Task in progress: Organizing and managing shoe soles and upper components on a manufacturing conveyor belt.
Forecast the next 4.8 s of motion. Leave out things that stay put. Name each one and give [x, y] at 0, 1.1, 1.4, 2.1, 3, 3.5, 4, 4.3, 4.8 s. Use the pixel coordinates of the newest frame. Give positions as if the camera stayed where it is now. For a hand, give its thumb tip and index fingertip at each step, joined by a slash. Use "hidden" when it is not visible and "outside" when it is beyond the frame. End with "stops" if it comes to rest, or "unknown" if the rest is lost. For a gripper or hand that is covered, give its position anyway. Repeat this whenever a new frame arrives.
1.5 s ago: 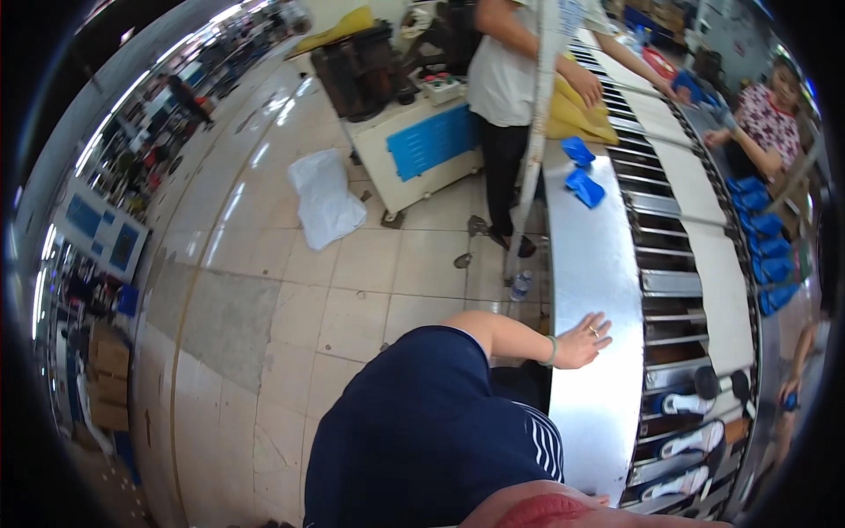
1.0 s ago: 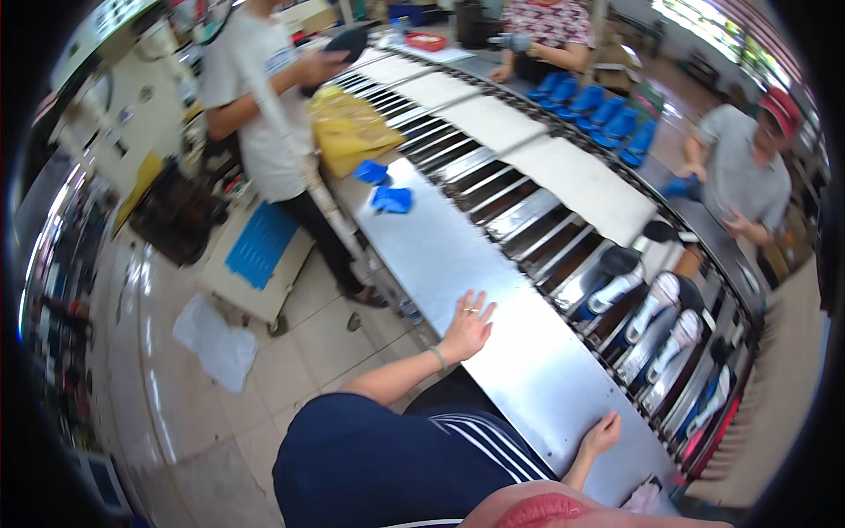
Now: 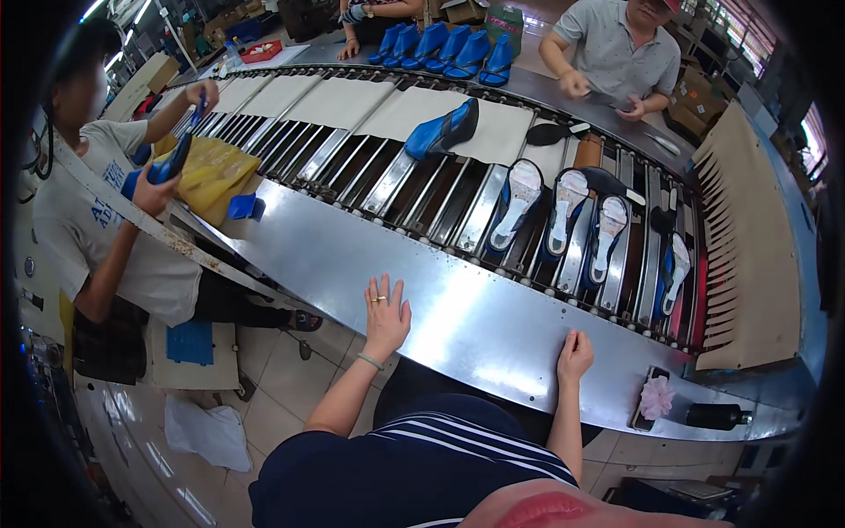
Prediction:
right hand: [574, 330]/[572, 342] [579, 328]/[579, 344] [579, 328]/[579, 345] [570, 336]/[570, 347] [547, 308]/[546, 314] [525, 291]/[523, 296] [542, 302]/[539, 307] [541, 306]/[538, 311] [542, 313]/[541, 321]

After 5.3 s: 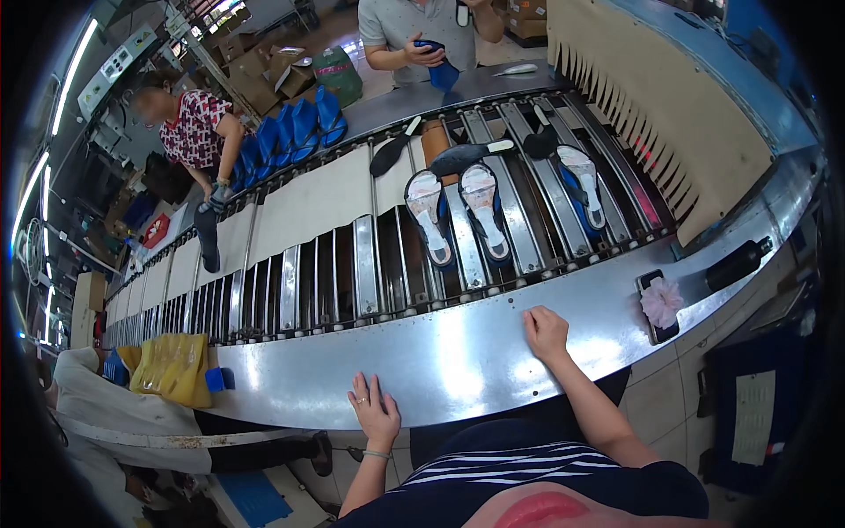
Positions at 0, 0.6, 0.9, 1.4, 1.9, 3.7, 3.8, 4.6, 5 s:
sandal upper on blue last: [581, 183] [581, 183] [581, 183] [581, 183] [581, 183] [647, 148] [648, 149] hidden hidden
black sole with pale heel: [540, 139] [540, 139] [540, 139] [540, 139] [540, 139] [540, 139] [540, 139] [537, 139] [556, 118]
left hand: [387, 397]/[374, 378] [392, 397]/[378, 377] [393, 398]/[379, 378] [393, 397]/[379, 378] [392, 397]/[380, 378] [398, 371]/[370, 356] [398, 371]/[370, 357] [405, 368]/[376, 355] [405, 371]/[377, 358]
right hand: [526, 313]/[532, 321] [531, 312]/[536, 320] [532, 311]/[537, 319] [531, 311]/[536, 317] [532, 311]/[538, 318] [653, 170]/[651, 135] [654, 169]/[656, 138] [546, 148]/[565, 143] [572, 126]/[576, 112]

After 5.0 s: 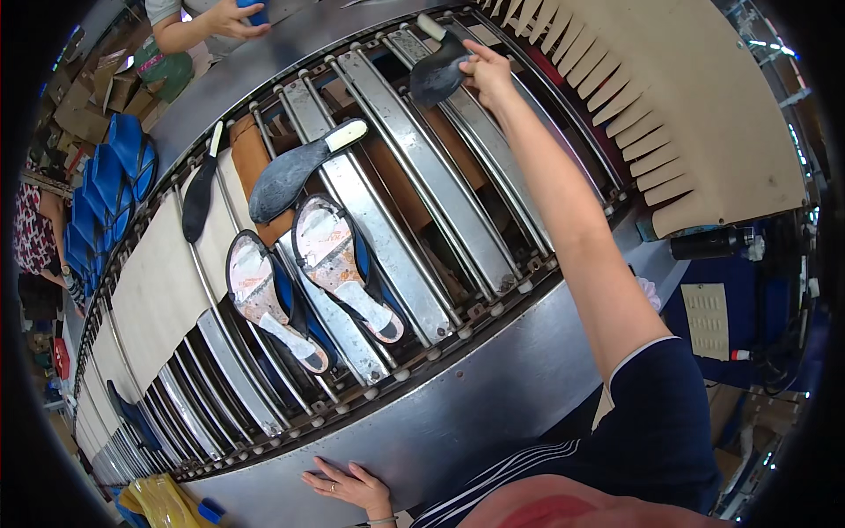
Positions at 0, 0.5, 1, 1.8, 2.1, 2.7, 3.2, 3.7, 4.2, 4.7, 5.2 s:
sandal upper on blue last: [343, 265] [343, 265] [343, 265] [339, 258] [340, 247] [550, 88] [567, 116] stops
black sole with pale heel: [440, 70] [519, 48] hidden hidden hidden hidden hidden hidden hidden hidden hidden
gray-black sole with pale heel: [294, 172] [294, 172] [294, 172] [294, 172] [294, 172] [294, 172] [294, 172] [324, 120] [464, 76] [490, 68] [500, 69]
left hand: [350, 464]/[315, 462] [354, 466]/[317, 463] [356, 466]/[319, 463] [360, 446]/[323, 445] [356, 444]/[320, 443] [353, 446]/[319, 444] [361, 448]/[324, 446] [366, 450]/[328, 449] [365, 453]/[327, 452] [366, 455]/[328, 454] [373, 449]/[334, 447]
right hand: [459, 65]/[462, 43] [540, 47]/[540, 39] [532, 46]/[548, 44] [339, 300]/[364, 215] [335, 287]/[361, 201] [547, 127]/[570, 70] [389, 154]/[371, 120] [362, 80]/[355, 74] [501, 66]/[501, 59] [521, 52]/[524, 48] [457, 116]/[457, 113]

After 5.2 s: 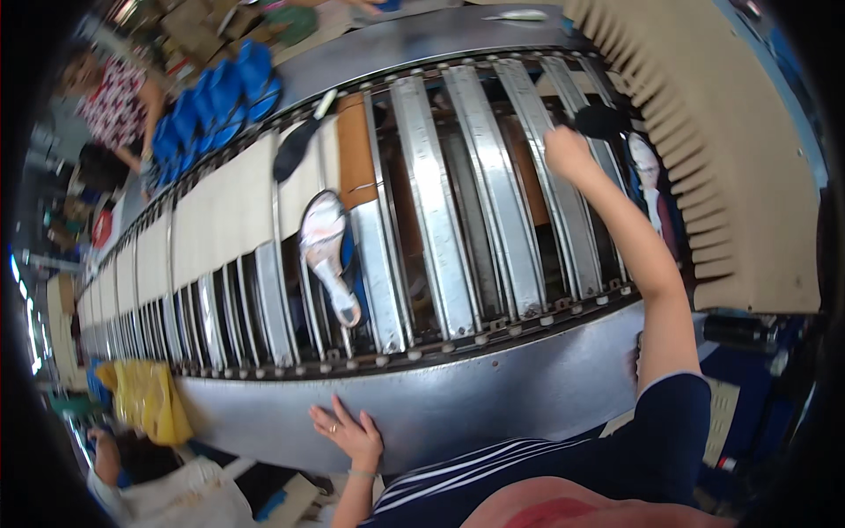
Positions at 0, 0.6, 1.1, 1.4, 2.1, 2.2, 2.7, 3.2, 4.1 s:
sandal upper on blue last: [329, 256] [329, 256] [329, 242] [355, 230] [592, 170] [582, 184] stops
black sole with pale heel: [297, 144] [297, 144] [297, 144] [297, 144] [297, 144] [297, 144] [294, 147] [317, 81] [556, 109]
left hand: [364, 414]/[331, 399] [372, 399]/[338, 385] [373, 396]/[340, 383] [372, 397]/[339, 384] [373, 403]/[340, 388] [374, 404]/[341, 389] [388, 411]/[353, 395] [381, 411]/[347, 396] [376, 401]/[343, 387]
right hand: [548, 151]/[550, 149] [453, 380]/[473, 384] [320, 264]/[347, 203] [336, 250]/[380, 174] [561, 179]/[590, 125] [536, 166]/[558, 114] [329, 165]/[320, 151] [349, 101]/[332, 89] [494, 179]/[489, 160]

